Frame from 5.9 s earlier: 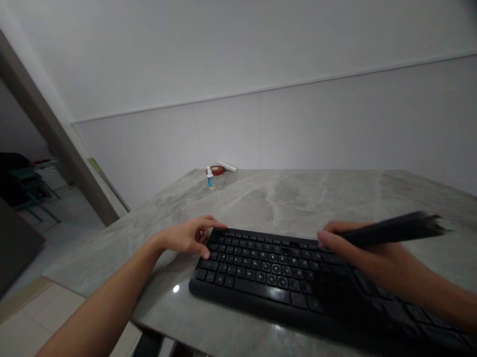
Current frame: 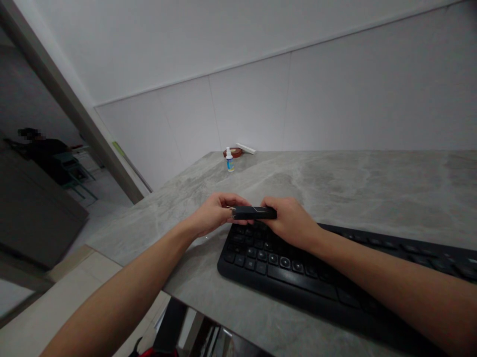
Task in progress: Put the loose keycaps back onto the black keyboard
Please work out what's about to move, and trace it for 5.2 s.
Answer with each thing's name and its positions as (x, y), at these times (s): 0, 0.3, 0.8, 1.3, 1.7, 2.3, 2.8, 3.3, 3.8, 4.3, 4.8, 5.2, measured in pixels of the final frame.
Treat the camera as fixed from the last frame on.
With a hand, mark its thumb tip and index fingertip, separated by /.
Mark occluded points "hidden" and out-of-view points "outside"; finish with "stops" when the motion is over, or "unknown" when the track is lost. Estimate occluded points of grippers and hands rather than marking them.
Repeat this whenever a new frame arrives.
black keycap puller tool: (255, 212) (258, 204) (261, 198) (261, 198) (234, 241) (247, 225) (285, 203) (278, 267) (268, 283) (258, 284) (255, 284) (251, 287)
black keycap: hidden (248, 212) (249, 212) (250, 209) (239, 202) (234, 202) hidden hidden hidden hidden hidden hidden
left hand: (246, 216)/(251, 209) (248, 211)/(252, 210) (246, 212)/(252, 207) (245, 212)/(250, 205) (233, 204)/(237, 199) (229, 204)/(232, 198) (236, 225)/(228, 226) (233, 246)/(238, 253) (231, 245)/(235, 255) (229, 245)/(231, 258) (229, 243)/(229, 255) (227, 242)/(228, 254)
right hand: (260, 215)/(263, 221) (254, 211)/(267, 219) (253, 206)/(263, 215) (258, 207)/(260, 213) (244, 238)/(247, 245) (250, 230)/(253, 239) (248, 211)/(263, 233) (255, 243)/(258, 248) (252, 248)/(259, 252) (252, 245)/(254, 249) (253, 245)/(252, 250) (250, 248)/(249, 250)

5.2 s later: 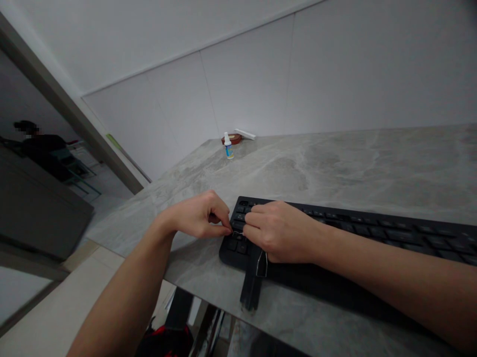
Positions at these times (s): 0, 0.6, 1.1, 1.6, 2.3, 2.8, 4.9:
black keycap puller tool: (254, 274) (246, 271) (258, 266) (262, 272) (260, 248) (242, 213) (235, 220)
left hand: (228, 230)/(229, 242) (228, 231)/(229, 242) (232, 233)/(237, 242) (231, 233)/(235, 244) (232, 165)/(258, 190) (250, 194)/(245, 201) (241, 220)/(236, 219)
right hand: (252, 235)/(251, 238) (258, 239)/(254, 241) (265, 239)/(261, 240) (266, 238)/(263, 242) (252, 218)/(235, 204) (257, 201)/(248, 202) (251, 217)/(248, 216)

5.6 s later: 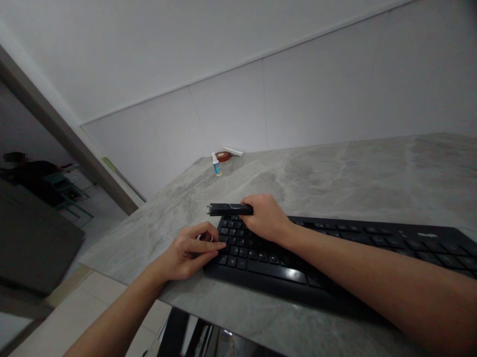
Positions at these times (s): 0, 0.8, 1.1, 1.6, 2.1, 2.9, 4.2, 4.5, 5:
black keycap puller tool: (232, 209) (229, 212) (229, 212) (228, 213) (228, 212) (228, 212) (469, 246) (446, 294) outside
left hand: (215, 250)/(231, 248) (214, 249)/(226, 252) (213, 249)/(227, 253) (211, 249)/(227, 252) (213, 249)/(225, 252) (217, 257)/(232, 252) (328, 294)/(348, 294) (358, 255)/(363, 261) (353, 255)/(358, 269)
right hand: (243, 211)/(242, 219) (242, 213)/(241, 219) (242, 213)/(241, 219) (242, 214)/(241, 219) (242, 214)/(240, 219) (242, 213)/(241, 218) (382, 221)/(396, 244) (365, 243)/(365, 251) (373, 269)/(393, 282)

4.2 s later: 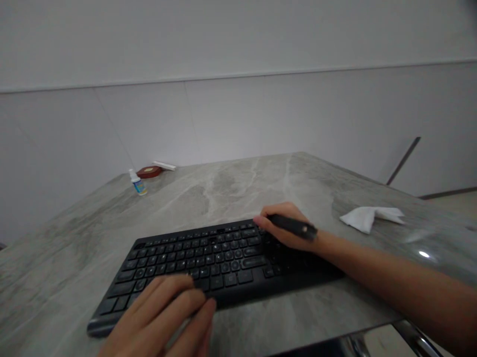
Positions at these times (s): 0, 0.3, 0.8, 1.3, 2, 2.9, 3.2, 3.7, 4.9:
black keycap puller tool: (289, 225) (278, 261) (291, 297) (298, 304) (270, 286) (259, 236) (270, 249) (269, 225) (274, 265)
left hand: (211, 296)/(226, 288) (242, 250)/(247, 253) (240, 251)/(244, 261) (240, 266)/(243, 278) (246, 264)/(252, 265) (237, 250)/(243, 255) (250, 268)/(254, 269) (251, 256)/(256, 258) (249, 259)/(251, 269)
right hand: (254, 220)/(265, 233) (241, 240)/(247, 245) (248, 258)/(262, 262) (253, 275)/(268, 278) (247, 261)/(270, 266) (244, 248)/(266, 251) (249, 248)/(271, 256) (251, 234)/(270, 244) (243, 245)/(266, 258)

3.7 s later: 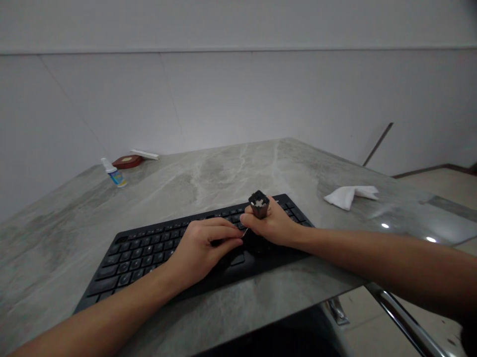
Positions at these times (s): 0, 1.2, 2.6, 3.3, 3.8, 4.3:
black keycap puller tool: (259, 206) (265, 245) (291, 170) (288, 172) (286, 174) (285, 175)
left hand: (242, 238)/(248, 240) (240, 241)/(243, 250) (247, 248)/(252, 248) (248, 249)/(254, 252) (243, 244)/(254, 242) (247, 244)/(254, 248)
right hand: (242, 217)/(260, 225) (233, 228)/(257, 238) (260, 179)/(275, 195) (259, 180)/(276, 195) stops

